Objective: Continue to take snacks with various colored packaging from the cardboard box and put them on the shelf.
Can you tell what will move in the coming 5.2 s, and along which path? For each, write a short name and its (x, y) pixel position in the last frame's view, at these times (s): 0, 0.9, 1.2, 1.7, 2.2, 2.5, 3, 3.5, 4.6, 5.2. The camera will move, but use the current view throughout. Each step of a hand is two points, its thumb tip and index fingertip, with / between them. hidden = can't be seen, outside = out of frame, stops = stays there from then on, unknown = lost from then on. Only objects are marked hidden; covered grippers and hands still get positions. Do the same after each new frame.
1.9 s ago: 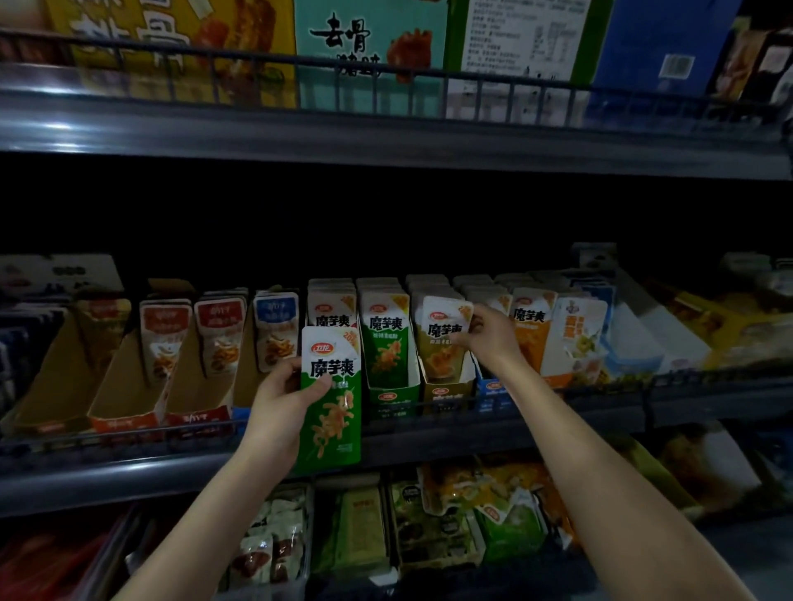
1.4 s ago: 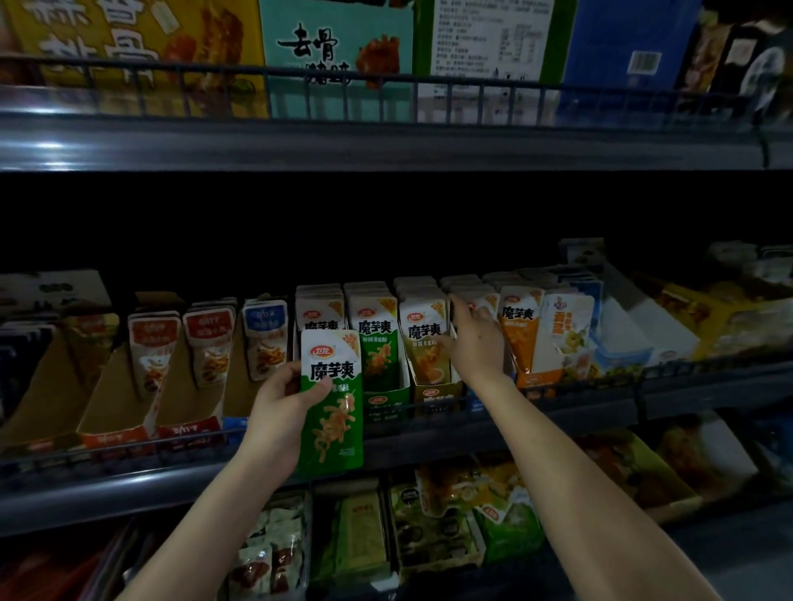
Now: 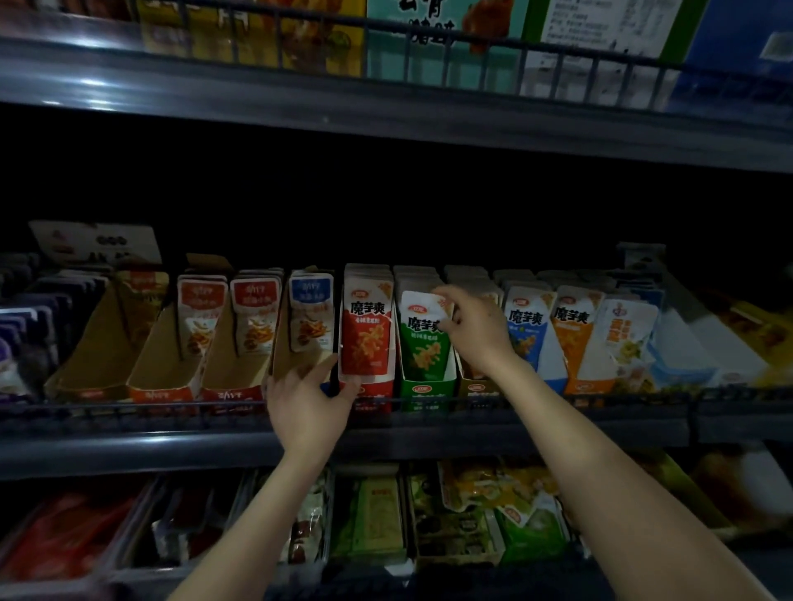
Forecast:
left hand: (361, 370)/(332, 360) (336, 392)/(312, 379) (268, 556)/(262, 536) outside outside outside outside outside outside outside
right hand: (440, 315)/(434, 284) (453, 330)/(468, 296) (422, 489)/(435, 454) outside outside outside outside outside outside outside

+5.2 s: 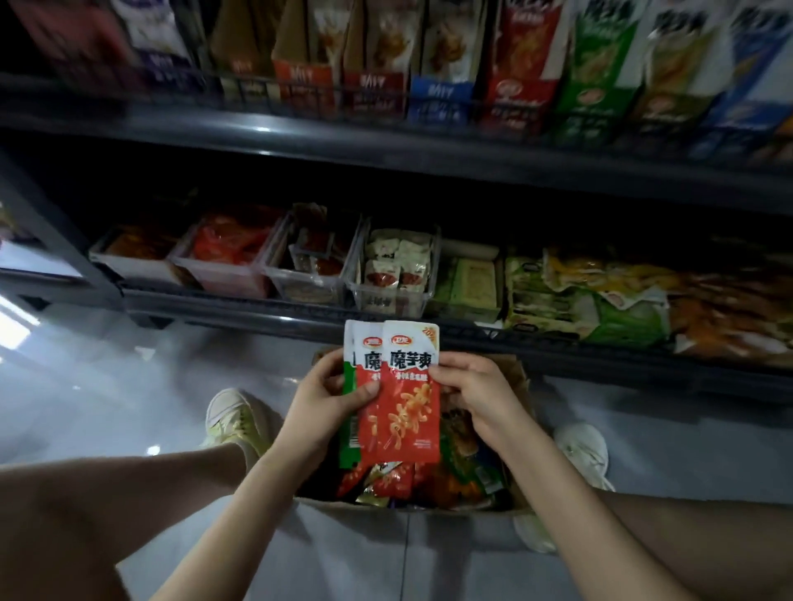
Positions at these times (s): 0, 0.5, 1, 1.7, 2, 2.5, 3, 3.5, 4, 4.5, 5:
red and white snack packet: (369, 390) (428, 324) (542, 233) hidden hidden hidden hidden hidden hidden hidden hidden
red and white snack packet: (410, 392) (477, 333) (605, 236) outside (531, 11) (534, 33) (529, 32) stops
green and white snack packet: (351, 397) (419, 327) (555, 194) (430, 31) (414, 38) (413, 55) (420, 41) (422, 49) (466, 50) (602, 79) outside
left hand: (382, 390)/(367, 357) (460, 327)/(441, 280) (604, 207)/(572, 151) outside (415, 9)/outside (415, 29)/outside (421, 14)/outside (424, 20)/outside (477, 27)/outside (606, 103)/(607, 49) (554, 65)/(541, 31)
right hand: (426, 366)/(419, 359) (498, 305)/(485, 299) (619, 212)/(623, 199) outside (531, 10)/outside (538, 19)/outside (539, 24)/outside (533, 35)/outside outside (642, 25)/(610, 36) outside

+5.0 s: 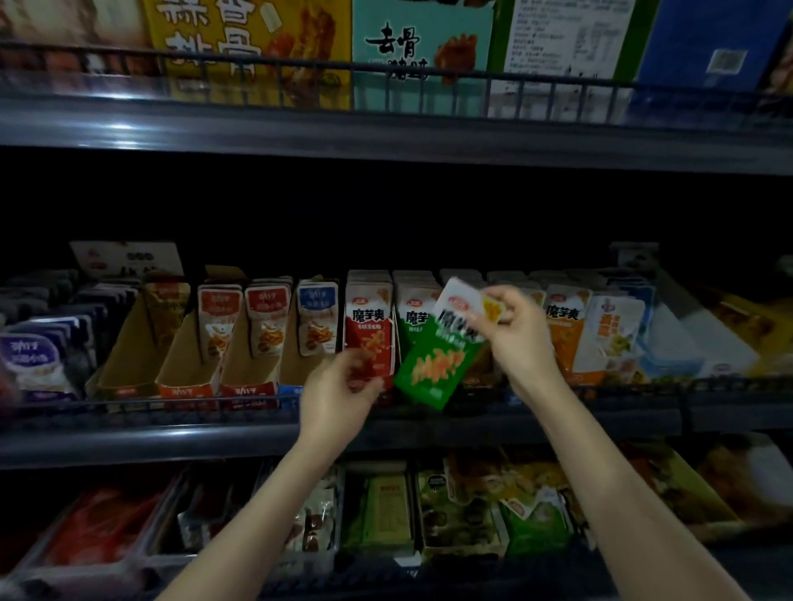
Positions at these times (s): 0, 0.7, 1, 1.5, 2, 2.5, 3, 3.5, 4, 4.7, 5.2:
green and white snack packet: (449, 343) (428, 337) (424, 332) stops
left hand: (382, 378)/(370, 352) (352, 368)/(340, 343) (352, 367)/(340, 341) (340, 384)/(331, 354) outside outside outside outside outside outside outside
right hand: (466, 312)/(469, 297) (434, 318)/(435, 295) (433, 329)/(434, 296) (445, 339)/(449, 307) outside outside outside outside outside outside outside

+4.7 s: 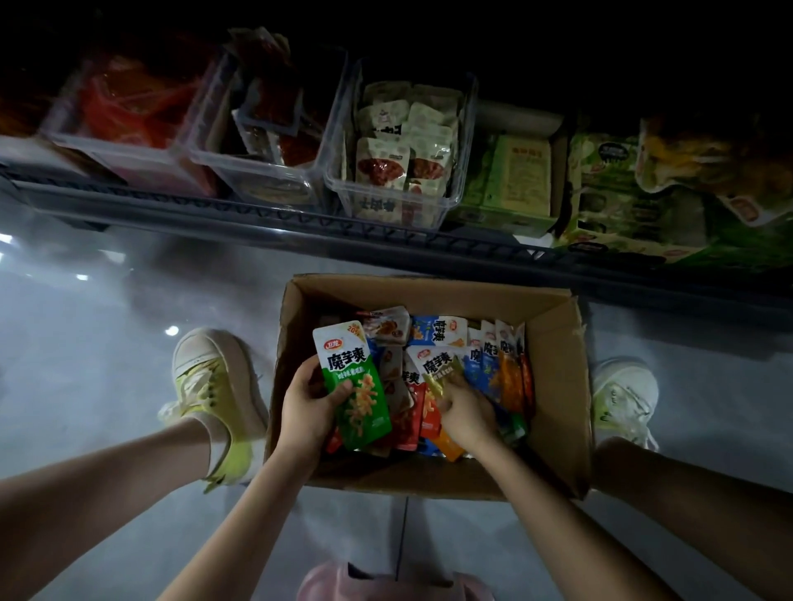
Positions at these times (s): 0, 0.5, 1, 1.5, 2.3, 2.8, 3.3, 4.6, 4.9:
green and white snack packet: (353, 384) (357, 385) (359, 380) (354, 382) (355, 381) (378, 374) (500, 313) outside hidden
green and white snack packet: hidden (449, 370) (445, 388) (442, 398) (433, 404) (486, 369) (681, 386) outside outside
green and white snack packet: hidden hidden hidden (457, 388) (418, 408) (449, 368) hidden hidden hidden
gold and white snack packet: (440, 375) (416, 415) (409, 376) (409, 376) (409, 376) (409, 376) (409, 376) (409, 376) hidden
left hand: (350, 380)/(336, 353) (353, 382)/(341, 354) (355, 376)/(341, 350) (349, 379)/(337, 354) (349, 378)/(335, 352) (377, 363)/(358, 325) (527, 327)/(516, 215) unknown
right hand: (445, 395)/(443, 370) (422, 403)/(426, 381) (440, 396)/(448, 381) (439, 399)/(466, 355) (415, 400)/(445, 367) (461, 345)/(477, 324) (665, 300)/(654, 236) unknown

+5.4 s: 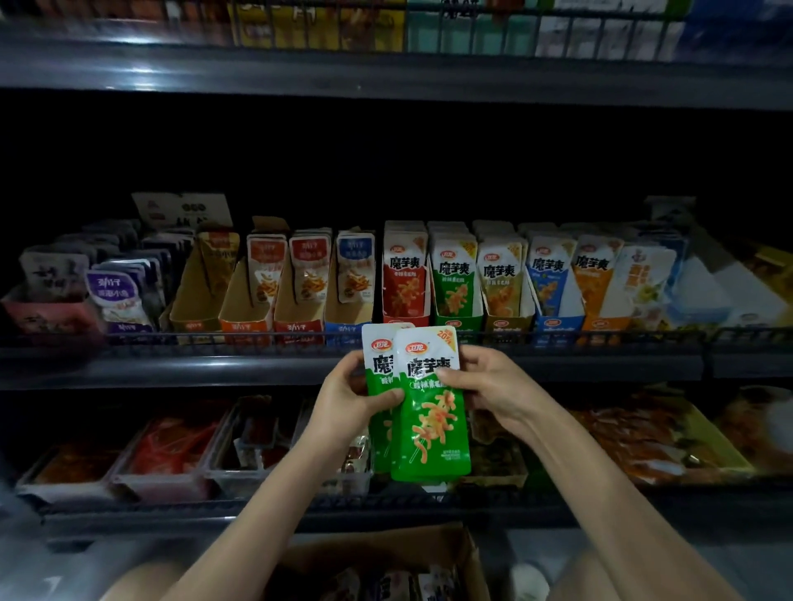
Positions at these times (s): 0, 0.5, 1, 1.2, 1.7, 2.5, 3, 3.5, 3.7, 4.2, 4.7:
green and white snack packet: (382, 394) (381, 328) (381, 319) (383, 325) (381, 331) (385, 332) (386, 334) (384, 343) (382, 342) (379, 342) (375, 332)
green and white snack packet: (430, 404) (498, 249) (463, 254) (456, 272) (465, 267) (449, 270) (452, 267) (480, 258) (468, 272) (462, 281) (458, 282)
green and white snack packet: hidden hidden (481, 259) (482, 262) (484, 270) (471, 273) (459, 272) (447, 270) (447, 270) hidden hidden
left hand: (401, 395)/(388, 359) (388, 321)/(368, 296) (387, 314)/(370, 292) (387, 321)/(371, 297) (386, 327)/(371, 304) (389, 328)/(374, 304) (389, 328)/(373, 306) (386, 339)/(372, 315) (387, 339)/(372, 316) (383, 337)/(369, 315) (379, 328)/(363, 304)
right hand: (431, 374)/(425, 359) (515, 247)/(522, 230) (473, 244)/(476, 236) (465, 266)/(475, 272) (477, 259)/(483, 249) (473, 272)/(476, 254) (451, 249)/(461, 248) (497, 249)/(504, 249) (481, 264)/(487, 268) (464, 270)/(472, 265) (462, 277)/(467, 251)

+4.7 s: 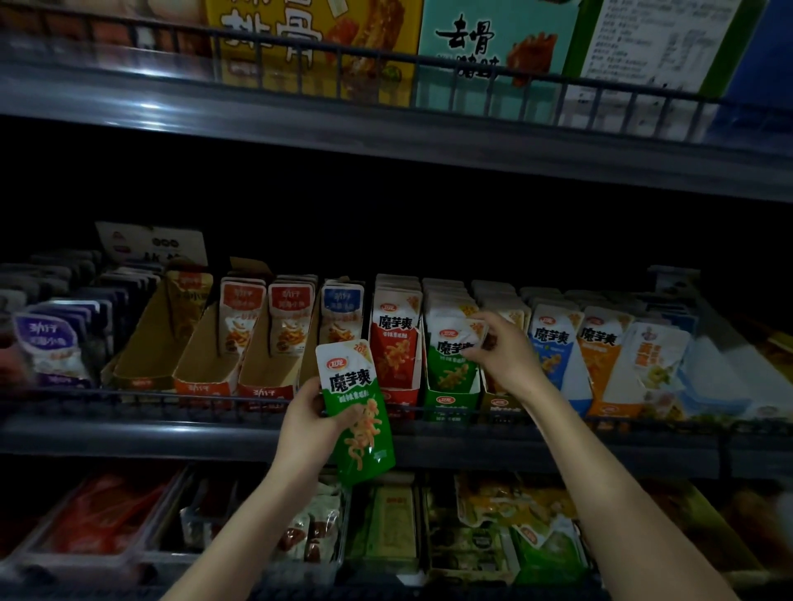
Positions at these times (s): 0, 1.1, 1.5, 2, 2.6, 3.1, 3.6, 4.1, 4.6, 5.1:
green and white snack packet: (356, 410) (397, 395) (503, 307) (457, 353) (453, 353) (449, 352) (449, 347) (449, 349) (449, 349) hidden
left hand: (360, 404)/(345, 376) (403, 399)/(392, 360) (378, 383)/(365, 359) (380, 380)/(357, 357) (377, 377)/(363, 347) (379, 374)/(365, 345) (378, 373)/(362, 343) (322, 434)/(313, 413) outside outside
right hand: (460, 344)/(466, 315) (415, 365)/(427, 324) (521, 309)/(533, 291) (459, 346)/(472, 313) (453, 350)/(460, 310) (457, 361)/(452, 321) (450, 347)/(456, 293) (450, 400)/(456, 377) outside outside

